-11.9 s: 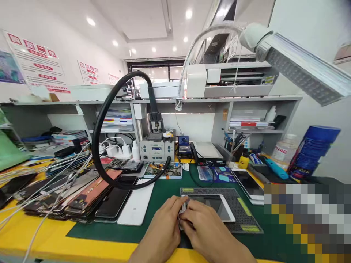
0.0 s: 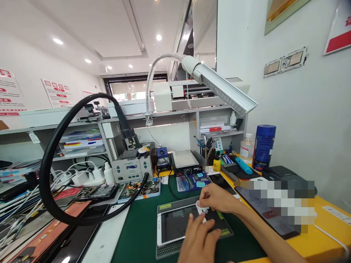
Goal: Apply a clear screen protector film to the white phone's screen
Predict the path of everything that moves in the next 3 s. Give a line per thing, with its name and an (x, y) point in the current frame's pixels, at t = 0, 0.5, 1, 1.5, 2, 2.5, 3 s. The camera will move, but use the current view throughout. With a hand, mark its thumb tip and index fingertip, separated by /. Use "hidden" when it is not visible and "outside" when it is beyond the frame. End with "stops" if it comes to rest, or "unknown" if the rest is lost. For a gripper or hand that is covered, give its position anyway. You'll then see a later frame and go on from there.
white cleaning wipe: (201, 207) (201, 206) (203, 211) (207, 229) (190, 234) (164, 242) hidden
right hand: (198, 204)/(203, 206) (198, 204)/(204, 206) (202, 210)/(206, 212) (208, 229)/(213, 235) (195, 230)/(198, 238) (170, 242)/(169, 241) (159, 247)/(157, 251)

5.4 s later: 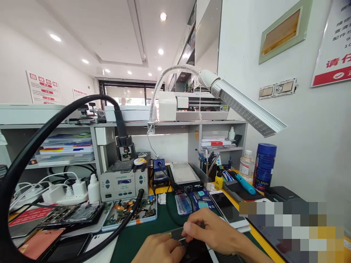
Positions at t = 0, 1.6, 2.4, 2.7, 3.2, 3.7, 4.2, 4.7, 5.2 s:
right hand: (183, 229)/(186, 242) (191, 173)/(188, 174) unknown

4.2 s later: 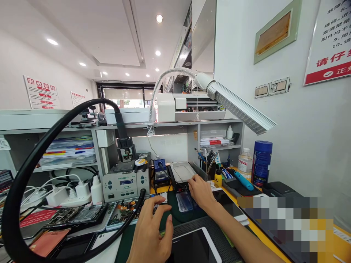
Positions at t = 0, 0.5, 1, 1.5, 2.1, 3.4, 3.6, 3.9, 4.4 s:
clear screen protector film: (184, 172) (184, 172) (184, 172) (199, 171) stops
right hand: (188, 185)/(189, 182) (190, 183)/(189, 182) (191, 183)/(187, 182) (206, 169)/(207, 167) (205, 179)/(206, 176) (202, 177)/(203, 174) (202, 179)/(203, 175) (200, 180)/(201, 176) (205, 176)/(206, 172)

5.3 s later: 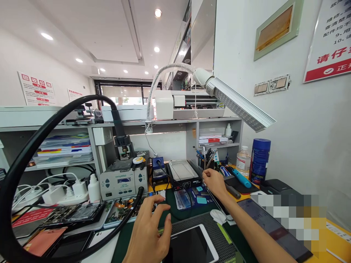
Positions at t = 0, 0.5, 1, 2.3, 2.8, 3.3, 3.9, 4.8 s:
clear screen protector film: (196, 170) (197, 169) (201, 164) (159, 181) (153, 185) (153, 186) (153, 187) (156, 191)
left hand: (168, 215)/(171, 210) (170, 213)/(171, 211) (170, 212)/(170, 210) (160, 194)/(164, 194) (157, 192)/(160, 201) (157, 193)/(159, 203) (155, 193)/(157, 201) (151, 191)/(152, 203)
right hand: (201, 174)/(203, 171) (200, 175)/(202, 171) (206, 167)/(207, 166) (181, 178)/(180, 181) (176, 186)/(175, 184) (177, 189)/(173, 183) (173, 192)/(172, 186) (168, 208)/(172, 209)

